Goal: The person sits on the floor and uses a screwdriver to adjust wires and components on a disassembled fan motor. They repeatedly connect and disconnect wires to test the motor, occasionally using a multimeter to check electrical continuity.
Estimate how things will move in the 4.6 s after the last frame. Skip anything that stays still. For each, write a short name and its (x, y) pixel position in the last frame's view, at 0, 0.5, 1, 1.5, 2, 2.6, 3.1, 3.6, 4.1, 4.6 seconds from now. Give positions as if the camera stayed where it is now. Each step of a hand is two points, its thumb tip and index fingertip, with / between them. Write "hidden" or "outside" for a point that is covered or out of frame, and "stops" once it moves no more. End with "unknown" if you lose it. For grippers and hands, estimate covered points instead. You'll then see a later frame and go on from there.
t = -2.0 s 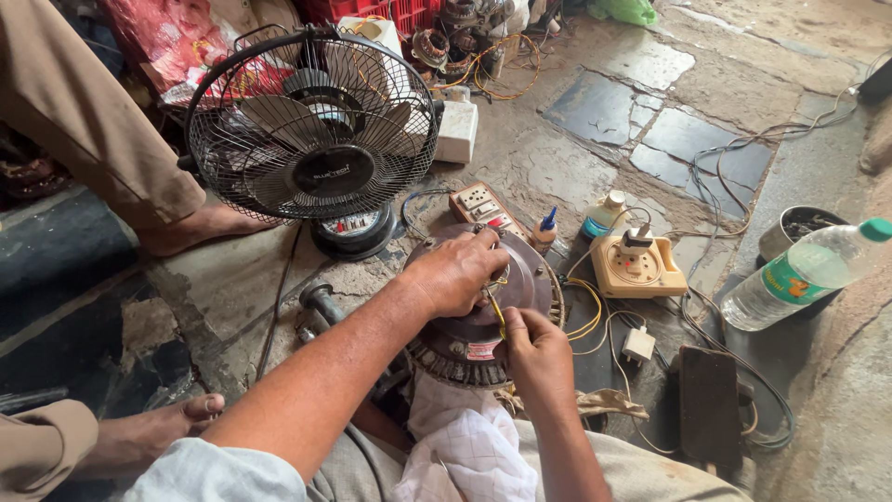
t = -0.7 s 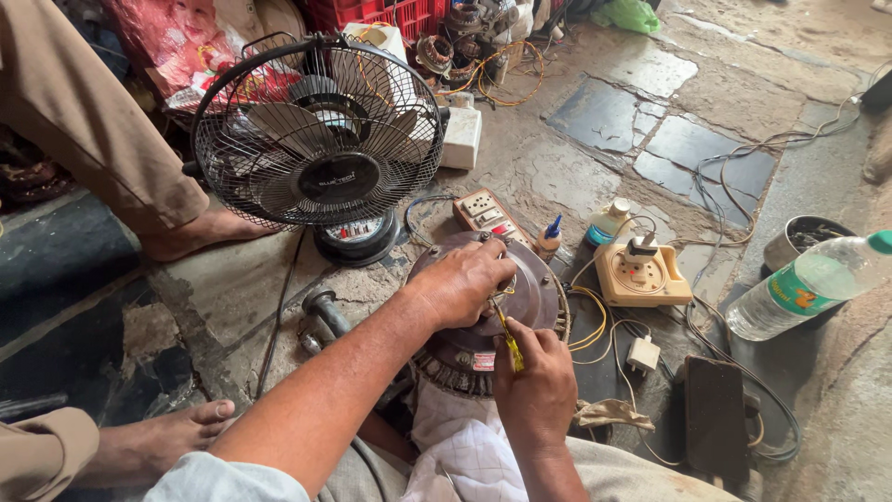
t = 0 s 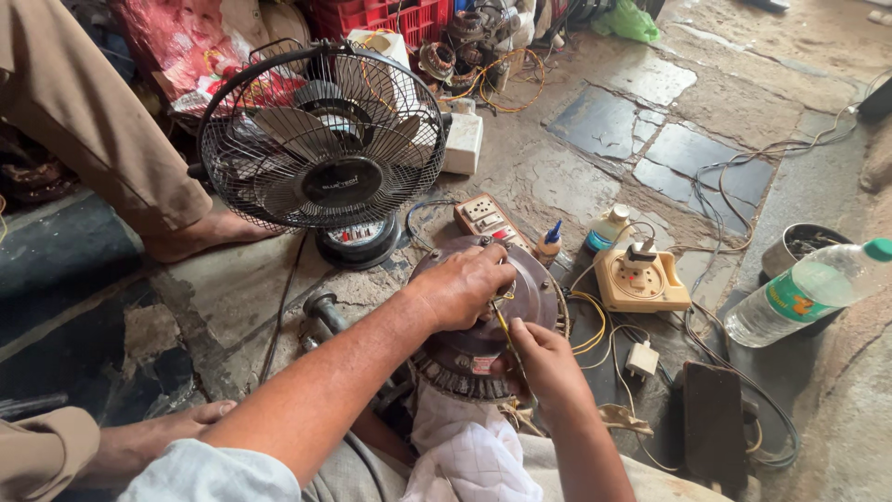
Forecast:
small yellow screwdriver: (506, 329) (518, 308) (515, 300) (516, 304) (510, 306) (507, 301) (501, 299) (500, 308) (562, 300) (512, 346)
left hand: (481, 307)/(507, 283) (455, 329)/(454, 294) (481, 325)/(471, 311) (485, 320)/(477, 319) (461, 303)/(469, 252) (462, 301)/(470, 252) (462, 302)/(470, 253) (464, 304)/(469, 255) (477, 319)/(498, 251) (474, 321)/(510, 272)
right hand: (508, 327)/(497, 339) (508, 321)/(506, 288) (505, 313)/(502, 300) (500, 317)/(501, 305) (497, 312)/(504, 297) (493, 312)/(502, 297) (492, 312)/(500, 297) (493, 315)/(497, 298) (545, 308)/(541, 286) (506, 352)/(510, 328)

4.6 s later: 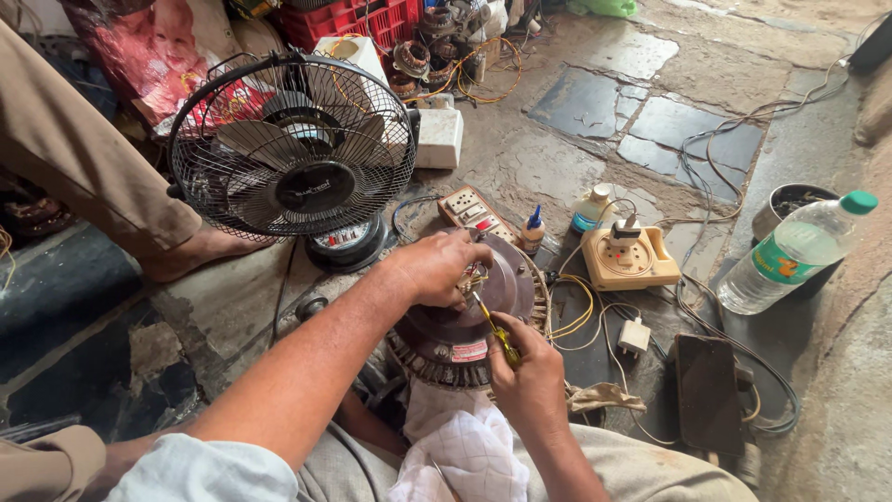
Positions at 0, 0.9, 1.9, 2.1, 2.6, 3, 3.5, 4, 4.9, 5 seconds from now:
small yellow screwdriver: (498, 332) (487, 312) (494, 328) (496, 326) (490, 321) (487, 308) (499, 325) (495, 321) (499, 311) (530, 331)
left hand: (459, 311)/(491, 260) (458, 310)/(492, 263) (459, 309)/(492, 265) (457, 309)/(490, 266) (458, 307)/(493, 265) (458, 308)/(493, 265) (458, 306)/(493, 264) (460, 307)/(494, 267) (467, 300)/(500, 238) (459, 291)/(461, 225)
right hand: (492, 339)/(495, 315) (485, 325)/(491, 319) (494, 336)/(493, 319) (488, 326)/(493, 315) (485, 324)/(490, 312) (490, 318)/(492, 312) (487, 318)/(496, 315) (486, 320)/(493, 313) (506, 321)/(507, 319) (532, 341)/(534, 341)

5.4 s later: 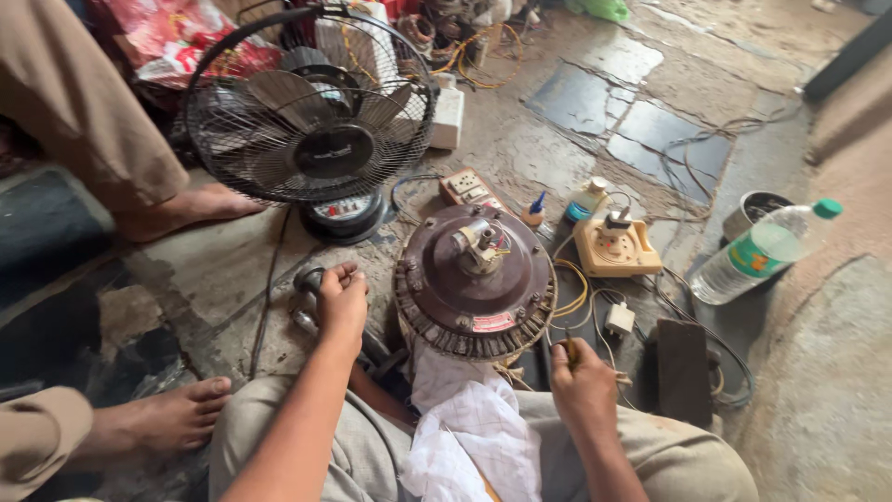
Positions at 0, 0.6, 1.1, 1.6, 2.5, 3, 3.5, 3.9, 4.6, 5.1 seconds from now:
small yellow screwdriver: (570, 350) (482, 463) (592, 320) (558, 360) (578, 344) (555, 362) (528, 382) (503, 401) (518, 405) (499, 388)
yellow test wire with plug: hidden hidden hidden hidden hidden hidden (310, 258) (429, 281) (478, 341) (497, 316)
white checked cloth: (471, 432) (461, 443) (478, 455) (478, 455) (478, 455) (459, 441) (451, 465) (475, 489) stops
left hand: (362, 273)/(357, 267) (378, 273)/(365, 273) (375, 295)/(368, 288) (441, 342)/(452, 346) (456, 382)/(452, 369) (433, 321)/(424, 311) (392, 285)/(399, 294) (453, 353)/(452, 324) (451, 376)/(457, 336) (470, 389)/(474, 323)
right hand: (554, 344)/(559, 349) (480, 494)/(495, 471) (569, 334)/(567, 331) (566, 314)/(554, 333) (568, 341)/(573, 333) (483, 456)/(486, 445) (494, 413)/(502, 389) (496, 347)/(478, 350) (538, 321)/(521, 322) (526, 315)/(512, 318)

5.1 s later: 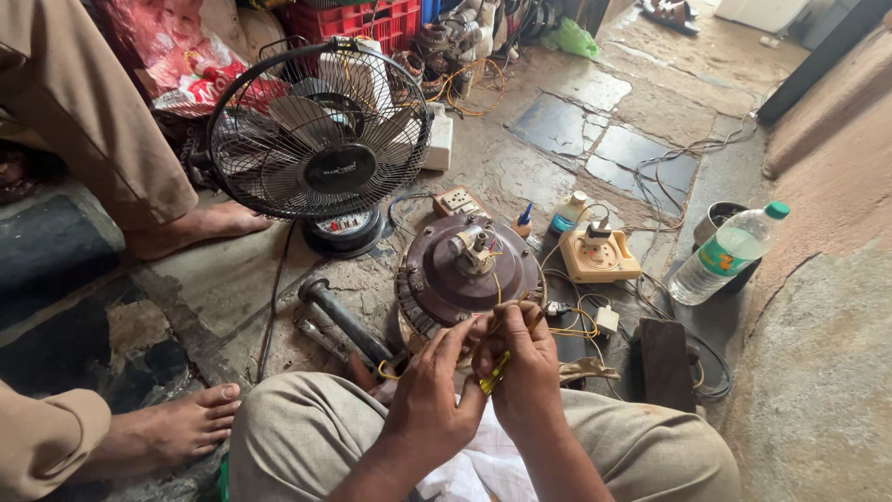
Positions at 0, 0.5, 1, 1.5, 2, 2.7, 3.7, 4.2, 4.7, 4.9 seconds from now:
small yellow screwdriver: (495, 372) (486, 396) (527, 394) hidden hidden (559, 350) stops
yellow test wire with plug: (491, 310) (475, 324) (478, 340) (478, 351) (444, 328) (368, 260) (426, 295) (384, 292) (363, 337) (377, 322)
left hand: (468, 376)/(470, 315) (477, 352)/(478, 350) (464, 351)/(460, 341) (457, 358)/(457, 351) (421, 332)/(421, 326) (371, 263)/(369, 263) (411, 289)/(408, 289) (371, 295)/(371, 291) (349, 343)/(340, 353) (366, 316)/(363, 323)
right hand: (517, 309)/(504, 312) (503, 327)/(492, 329) (514, 339)/(503, 340) (521, 332)/(513, 329) (555, 324)/(552, 321) (583, 277)/(596, 275) (578, 261)/(596, 262) (515, 231)/(517, 226) (499, 246)/(502, 242) (491, 251)/(495, 244)

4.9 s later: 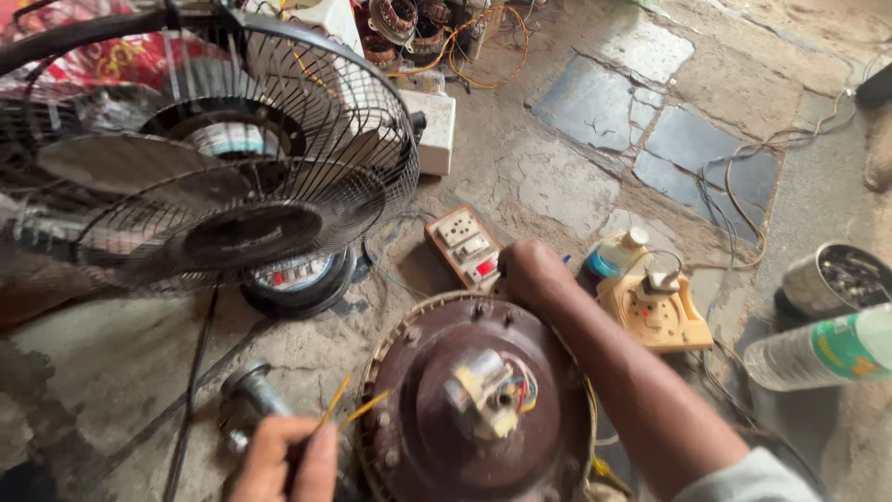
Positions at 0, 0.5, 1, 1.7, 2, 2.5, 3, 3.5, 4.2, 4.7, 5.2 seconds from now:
maroon ceiling fan motor: (478, 404) (478, 404) (478, 404) (478, 404) (478, 404) (478, 404) (478, 404) (487, 408) outside outside outside
yellow test wire with plug: (343, 410) (376, 371) (340, 377) (384, 367) (389, 369) (398, 369) (400, 378) (440, 420) outside outside outside
long yellow-handled screwdriver: hidden hidden outside outside (594, 478) (587, 458) (562, 432) (547, 414) outside outside outside
left hand: (321, 430)/(317, 436) (355, 390)/(349, 391) (333, 389)/(324, 391) (367, 393)/(365, 386) (375, 392)/(370, 384) (384, 392)/(381, 384) (387, 399)/(384, 391) (424, 445)/(414, 429) outside outside outside
right hand: (501, 284)/(507, 273) outside outside outside outside/(637, 498) (616, 490)/(620, 478) (578, 435)/(561, 442) (572, 404)/(554, 433) outside outside outside

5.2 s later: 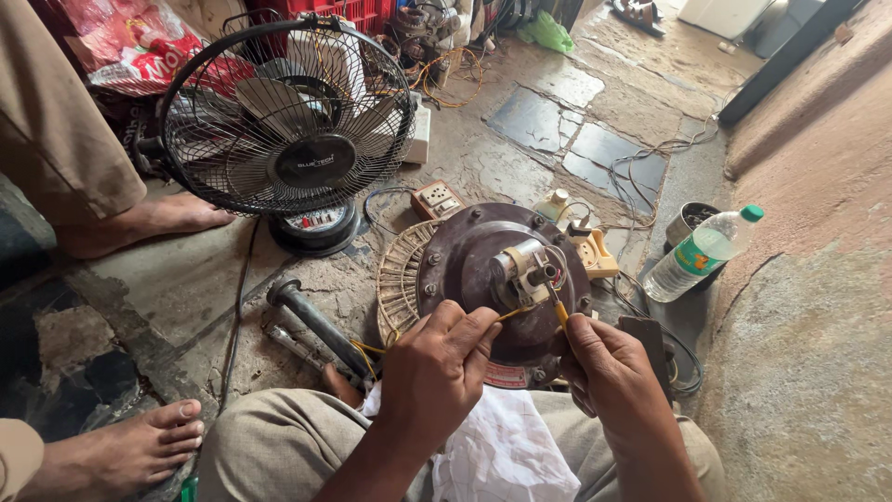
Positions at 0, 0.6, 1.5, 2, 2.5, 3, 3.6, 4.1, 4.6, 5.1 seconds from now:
maroon ceiling fan motor: (503, 296) (498, 299) (499, 303) (498, 304) (505, 306) (504, 308) (501, 315) (476, 303) (443, 269) (455, 290)
yellow test wire with plug: (510, 314) (501, 313) (502, 308) (501, 309) (504, 314) (503, 317) (498, 324) (370, 251) (337, 238) (365, 233)
long yellow-handled screwdriver: (562, 312) (552, 316) (549, 318) (546, 317) (551, 321) (546, 322) (532, 327) (503, 316) (469, 281) (483, 291)
left hand: (498, 333)/(494, 318) (490, 329)/(487, 317) (495, 320)/(487, 316) (496, 322)/(488, 313) (499, 328)/(494, 318) (495, 331)/(493, 320) (487, 337)/(486, 326) (375, 259)/(391, 266) (343, 245)/(358, 254) (375, 241)/(388, 252)
right hand: (578, 320)/(555, 344) (568, 324)/(548, 351) (566, 325)/(545, 349) (562, 325)/(538, 345) (565, 327)/(547, 353) (560, 329)/(544, 354) (544, 333)/(529, 359) (511, 322)/(499, 347) (476, 285)/(469, 312) (490, 300)/(480, 327)

